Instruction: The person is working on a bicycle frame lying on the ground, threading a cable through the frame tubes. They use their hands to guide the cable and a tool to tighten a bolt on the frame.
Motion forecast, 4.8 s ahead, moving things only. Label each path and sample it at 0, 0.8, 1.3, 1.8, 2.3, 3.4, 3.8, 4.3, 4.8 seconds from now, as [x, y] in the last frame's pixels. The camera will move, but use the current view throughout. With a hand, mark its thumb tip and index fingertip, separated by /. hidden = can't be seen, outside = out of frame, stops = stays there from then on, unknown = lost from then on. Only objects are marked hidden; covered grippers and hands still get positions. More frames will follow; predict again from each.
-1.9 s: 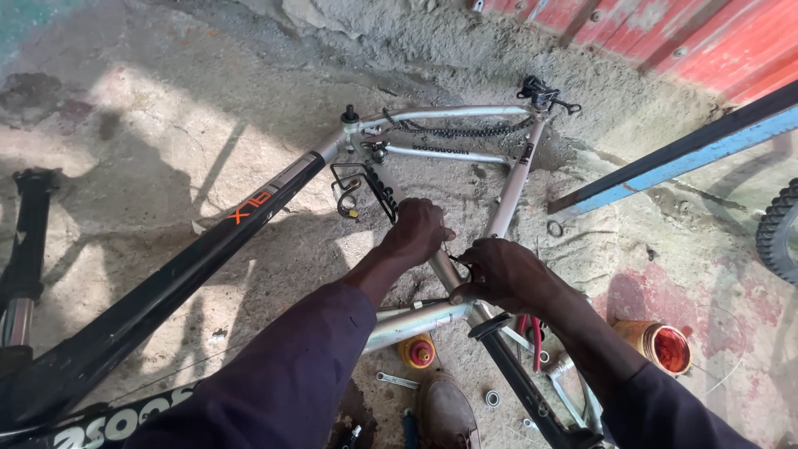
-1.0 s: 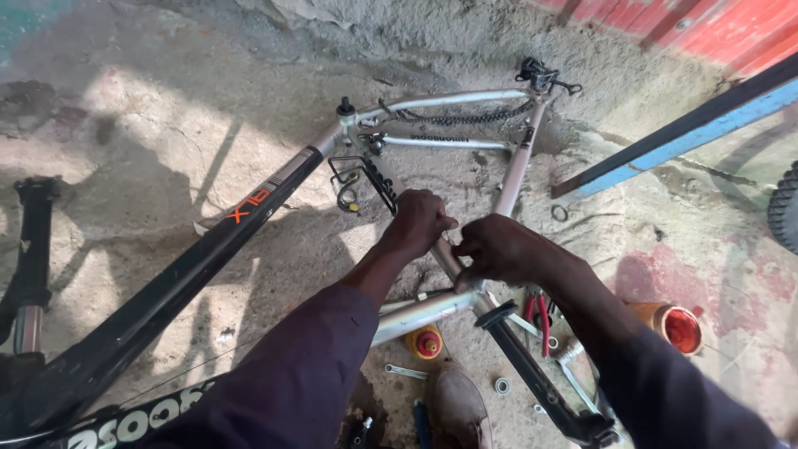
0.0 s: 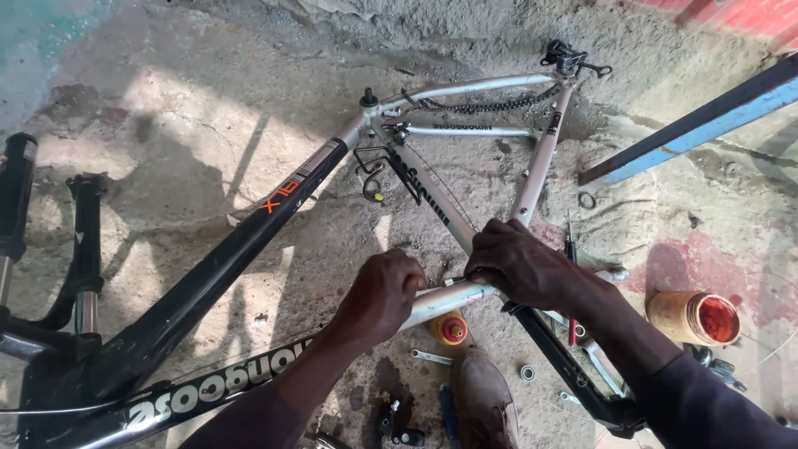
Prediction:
thin bicycle cable with black housing: [459, 278] [460, 279] [466, 277] [469, 282] [468, 271] [492, 260] [489, 262] [492, 257] [517, 250]
left hand: [419, 284]/[418, 293] [426, 290]/[427, 298] [432, 286]/[437, 294] [430, 285]/[437, 295] [427, 278]/[425, 286] [461, 301]/[457, 293] [473, 299]/[467, 289] [467, 299]/[474, 285] [459, 306]/[478, 263]
right hand: [471, 278]/[479, 278] [477, 277]/[488, 273] [485, 278]/[501, 281] [490, 275]/[511, 280] [480, 268]/[489, 265] [496, 240]/[494, 210] [481, 240]/[475, 214] [483, 219]/[484, 200] [548, 208]/[539, 204]

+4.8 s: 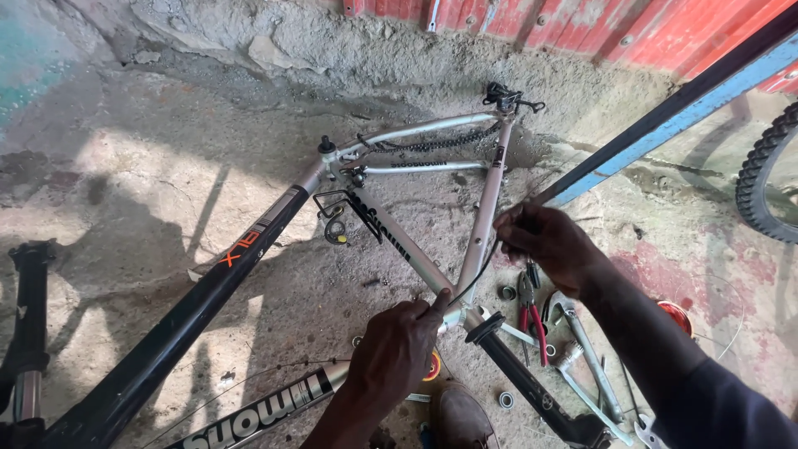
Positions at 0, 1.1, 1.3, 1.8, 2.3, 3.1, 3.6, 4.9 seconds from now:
thin bicycle cable with black housing: [479, 274] [451, 289] [451, 283] [455, 279] [450, 281] [445, 276] [449, 306] [441, 291]
left hand: [430, 334]/[444, 291] [429, 332]/[426, 321] [438, 330]/[437, 306] [449, 322]/[444, 313] [443, 315]/[446, 302] [442, 296]/[441, 289] [417, 267]/[426, 237] [426, 253]/[434, 251]
right hand: [502, 233]/[495, 230] [436, 245]/[439, 257] [433, 245]/[436, 259] [435, 247]/[438, 257] [434, 252]/[436, 253] [439, 262]/[444, 252] [445, 279]/[436, 255] [442, 302]/[445, 296]

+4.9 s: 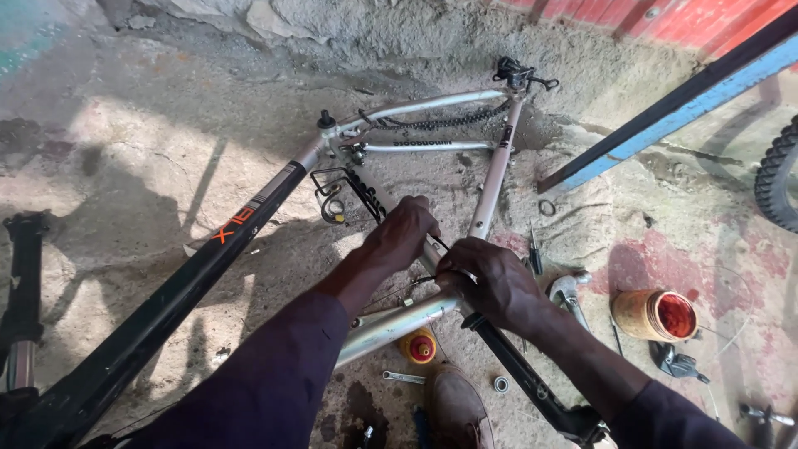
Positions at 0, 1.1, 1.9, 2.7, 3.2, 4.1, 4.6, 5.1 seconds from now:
thin bicycle cable with black housing: [439, 274] [451, 288] [451, 285] [509, 307] [479, 319] [456, 338] [468, 314] [471, 306]
left hand: [425, 235]/[433, 234] [426, 239]/[436, 240] [432, 267]/[433, 263] [447, 323]/[453, 315] [442, 325]/[436, 324] [436, 251]/[437, 253] [424, 226]/[418, 228] [444, 339]/[422, 322]
right hand: [439, 286]/[442, 279] [481, 267]/[484, 287] [459, 289]/[460, 281] [565, 246]/[564, 228] [504, 269]/[496, 264] [484, 272]/[473, 267] [460, 249]/[454, 232] [441, 220]/[438, 231]

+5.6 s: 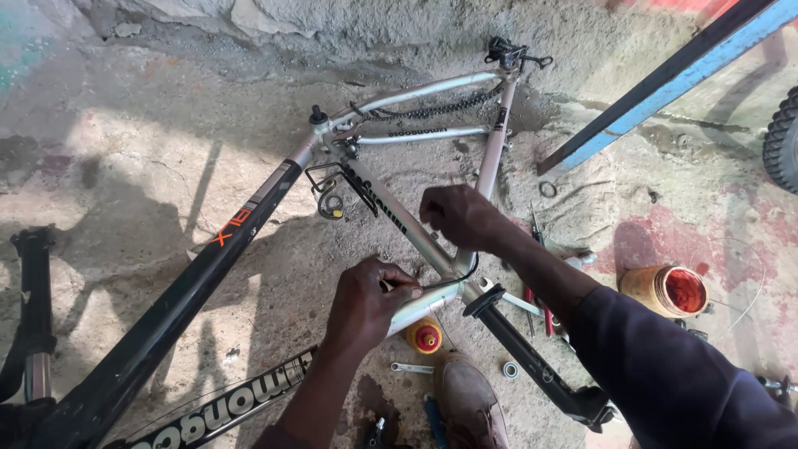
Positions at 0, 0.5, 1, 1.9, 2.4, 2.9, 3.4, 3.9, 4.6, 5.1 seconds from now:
thin bicycle cable with black housing: [464, 276] [467, 277] [469, 275] [471, 274] [477, 260] [482, 277] [472, 248] [445, 243] [453, 261] [452, 244]
left hand: [413, 290]/[412, 287] [416, 291]/[416, 290] [418, 292]/[416, 292] [424, 296]/[412, 296] [424, 294]/[416, 295] [425, 295]/[413, 292] [424, 296]/[422, 284] [419, 284]/[411, 285] [428, 288]/[420, 294] [445, 300]/[436, 285]
right hand: [429, 219]/[428, 219] [405, 216]/[407, 217] [412, 218]/[414, 222] [425, 228]/[421, 232] [489, 217]/[495, 216] [523, 234]/[527, 234] [485, 164]/[484, 158] [457, 210]/[455, 214] [463, 229]/[461, 232] [450, 259]/[454, 245]

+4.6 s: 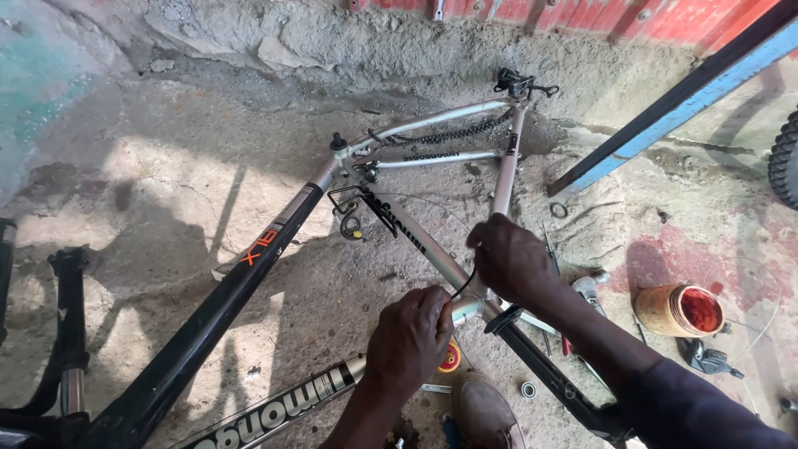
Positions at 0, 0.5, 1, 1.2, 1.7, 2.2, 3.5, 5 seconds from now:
thin bicycle cable with black housing: [469, 279] [468, 263] [466, 277] [466, 278] [458, 277] [455, 275] [457, 267] [465, 274]
left hand: [445, 305]/[438, 312] [462, 317]/[453, 303] [435, 289]/[435, 293] [427, 246]/[442, 241] [440, 250]/[435, 255] [444, 251]/[440, 255] [433, 240]/[452, 256] [441, 247]/[454, 260]
right hand: [478, 248]/[476, 251] [466, 277]/[470, 264] [468, 286]/[466, 287] [463, 293]/[472, 300] [463, 305]/[469, 306] [468, 309]/[469, 305] [462, 305]/[467, 303] [453, 321]/[461, 315]

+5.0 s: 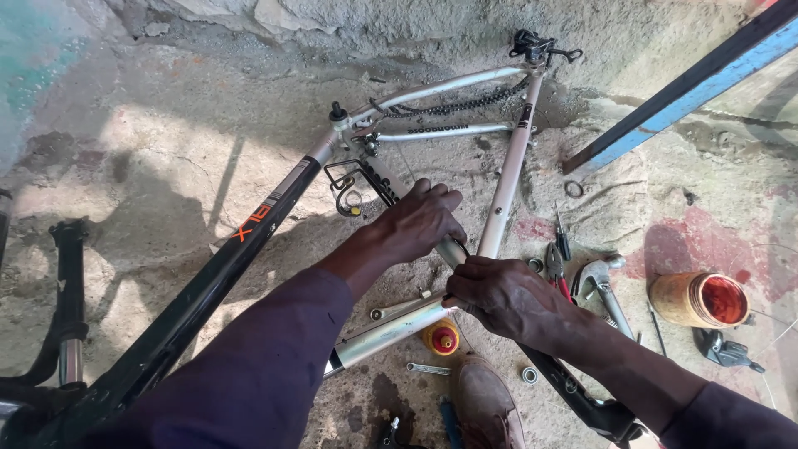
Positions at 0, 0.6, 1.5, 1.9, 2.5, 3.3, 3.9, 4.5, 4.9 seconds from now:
thin bicycle cable with black housing: [465, 253] [452, 245] [451, 282] [444, 284] [457, 277] [471, 280] [462, 273] stops
left hand: [442, 225]/[456, 238] [419, 266]/[412, 290] [432, 293]/[422, 296] [432, 286]/[422, 296] [431, 287]/[429, 280] [438, 296]/[432, 297] [425, 274]/[419, 283] [427, 276]/[419, 287] [429, 280]/[424, 289]
right hand: [450, 302]/[459, 296] [441, 300]/[455, 298] [463, 280]/[469, 277] [456, 289]/[460, 289] [462, 284]/[478, 264] [454, 254]/[480, 251] [469, 272]/[478, 272] [471, 252]/[471, 254] [460, 240]/[469, 249]

